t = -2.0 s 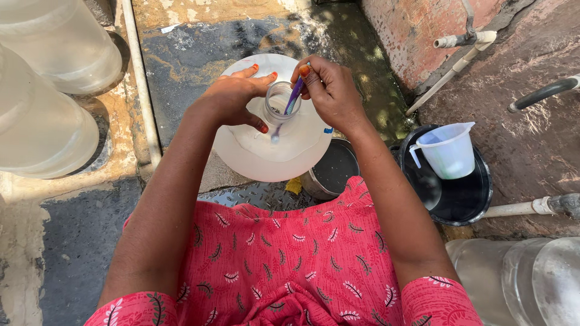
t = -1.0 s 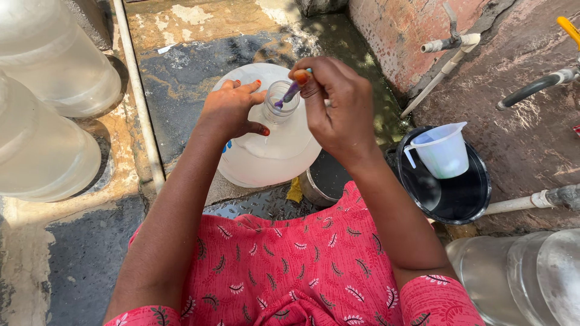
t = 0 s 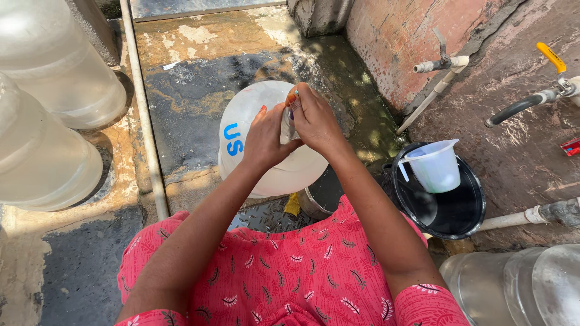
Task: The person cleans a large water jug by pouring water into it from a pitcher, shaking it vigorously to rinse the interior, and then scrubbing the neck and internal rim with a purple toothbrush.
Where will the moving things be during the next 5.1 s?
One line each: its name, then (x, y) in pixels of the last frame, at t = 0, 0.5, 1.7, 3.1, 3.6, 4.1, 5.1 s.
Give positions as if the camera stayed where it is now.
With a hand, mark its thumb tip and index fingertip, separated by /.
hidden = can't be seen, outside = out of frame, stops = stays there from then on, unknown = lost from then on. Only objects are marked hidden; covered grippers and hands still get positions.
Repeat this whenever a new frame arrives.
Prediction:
purple toothbrush: (291, 114) (295, 114) (302, 114) (313, 112) (305, 122) (300, 128) (307, 119)
left hand: (302, 142)/(288, 102) (292, 151)/(286, 112) (281, 158)/(292, 114) (281, 159)/(294, 115) (281, 160)/(294, 115) (284, 161)/(292, 111) (281, 161)/(294, 118)
right hand: (292, 93)/(295, 96) (301, 89)/(297, 100) (307, 88)/(305, 94) (323, 83)/(320, 91) (302, 97)/(301, 101) (300, 103)/(296, 104) (312, 95)/(312, 102)

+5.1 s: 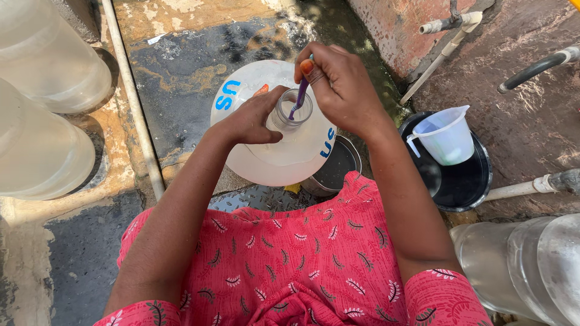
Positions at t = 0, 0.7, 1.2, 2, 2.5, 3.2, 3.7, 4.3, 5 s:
large translucent water jug with blue lettering: (274, 123) (272, 120) (265, 123) stops
purple toothbrush: (301, 94) (295, 101) (300, 87) (296, 89) (304, 86) (287, 101) (294, 93) (289, 103) (285, 105)
left hand: (276, 140)/(289, 93) (293, 130)/(286, 84) (276, 137)/(288, 96) (274, 135)/(286, 94) (275, 135)/(289, 95) stops
right hand: (305, 66)/(306, 75) (293, 72)/(292, 81) (311, 53)/(307, 66) (307, 59)/(302, 72) (324, 58)/(316, 67) (291, 69)/(288, 80) (304, 65)/(301, 74) (294, 72)/(290, 82) (289, 76)/(286, 80)

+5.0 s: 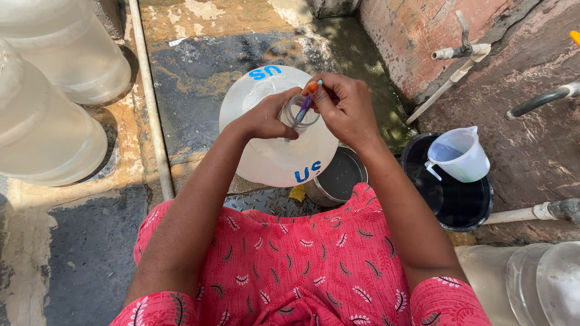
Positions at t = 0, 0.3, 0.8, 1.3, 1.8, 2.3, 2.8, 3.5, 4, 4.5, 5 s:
purple toothbrush: (304, 110) (320, 97) (325, 88) (324, 87) (320, 85) (319, 92) (322, 89) (336, 89) (332, 84) (321, 87) (306, 105)
left hand: (293, 139)/(308, 98) (298, 137)/(304, 95) (310, 122)/(299, 85) (311, 122)/(299, 89) (312, 120)/(299, 91) (304, 131)/(303, 91) (303, 137)/(307, 96) (293, 136)/(308, 104) (282, 135)/(305, 104) (283, 134)/(304, 107) (282, 141)/(295, 94)
right hand: (310, 83)/(306, 86) (345, 70)/(338, 80) (348, 64)/(341, 71) (346, 64)/(340, 69) (343, 62)/(337, 66) (339, 63)/(331, 74) (340, 54)/(334, 66) (365, 61)/(355, 74) (366, 45)/(352, 57) (352, 48)/(338, 63) (322, 71)/(314, 80)

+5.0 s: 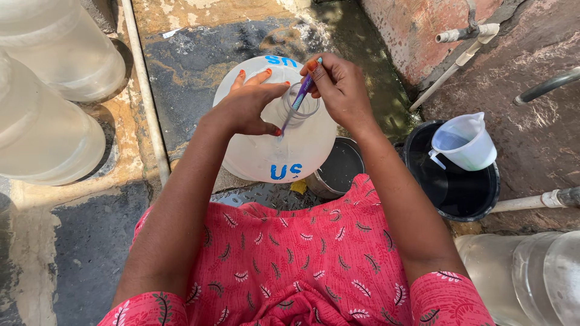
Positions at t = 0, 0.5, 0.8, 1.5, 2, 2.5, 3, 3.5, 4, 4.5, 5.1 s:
purple toothbrush: (299, 100) (299, 106) (334, 82) (323, 82) (329, 79) (337, 83) (321, 89) (309, 95) (305, 91) (307, 91) (326, 89)
left hand: (276, 138)/(289, 88) (276, 139)/(289, 101) (283, 140)/(286, 102) (295, 137)/(289, 90) (296, 135)/(293, 90) (292, 142)/(293, 90) (294, 148)/(290, 93) (301, 133)/(295, 91) (296, 132)/(294, 87) (303, 133)/(291, 85) (301, 130)/(284, 85)
right hand: (313, 62)/(306, 73) (304, 73)/(302, 82) (366, 39)/(351, 54) (344, 51)/(335, 61) (348, 49)/(340, 61) (363, 46)/(352, 64) (338, 59)/(335, 70) (317, 61)/(314, 73) (314, 52)/(312, 67) (317, 55)/(315, 67) (345, 66)/(340, 75)

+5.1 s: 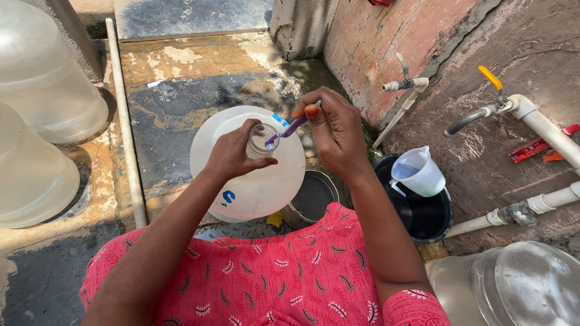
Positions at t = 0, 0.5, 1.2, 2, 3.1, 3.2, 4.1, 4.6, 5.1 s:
purple toothbrush: (292, 128) (291, 127) (273, 138) (275, 131) (283, 128) (299, 121) (281, 133) (282, 137) (275, 137)
left hand: (276, 164)/(260, 125) (277, 165)/(265, 126) (272, 165)/(267, 128) (281, 164)/(267, 127) (269, 174)/(269, 130) (269, 175)/(270, 131) (269, 173)/(268, 132) (266, 170)/(269, 133) (278, 160)/(262, 120)
right hand: (306, 110)/(303, 117) (302, 108)/(299, 117) (275, 119)/(274, 123) (282, 108)/(280, 115) (295, 97)/(290, 109) (322, 95)/(313, 105) (287, 109)/(285, 116) (283, 113)/(282, 118) (272, 119)/(272, 123)

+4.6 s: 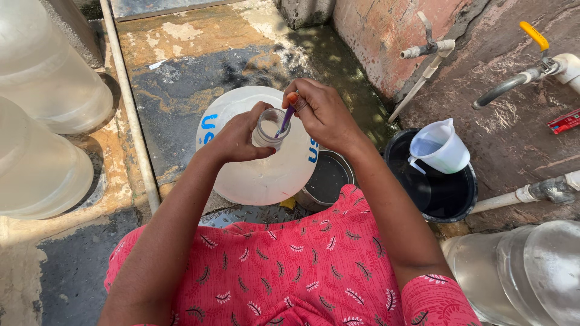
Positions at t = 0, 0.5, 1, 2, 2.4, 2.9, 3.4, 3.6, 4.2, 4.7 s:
purple toothbrush: (286, 120) (279, 119) (273, 131) (278, 120) (277, 112) (284, 140) (278, 114) (278, 129) (279, 123) (279, 139)
left hand: (272, 155)/(273, 115) (284, 144)/(265, 101) (270, 156)/(272, 113) (276, 158)/(279, 119) (279, 148)/(274, 111) (285, 164)/(281, 117) (281, 147)/(271, 104) (275, 165)/(281, 115) (288, 158)/(271, 110) (267, 175)/(279, 125)
right hand: (287, 92)/(286, 99) (275, 100)/(276, 104) (273, 111)/(272, 114) (290, 92)/(285, 96) (296, 96)/(289, 96) (283, 130)/(280, 128) (302, 88)/(291, 97) (288, 94)/(281, 108) (292, 88)/(286, 101) (281, 108)/(280, 123)

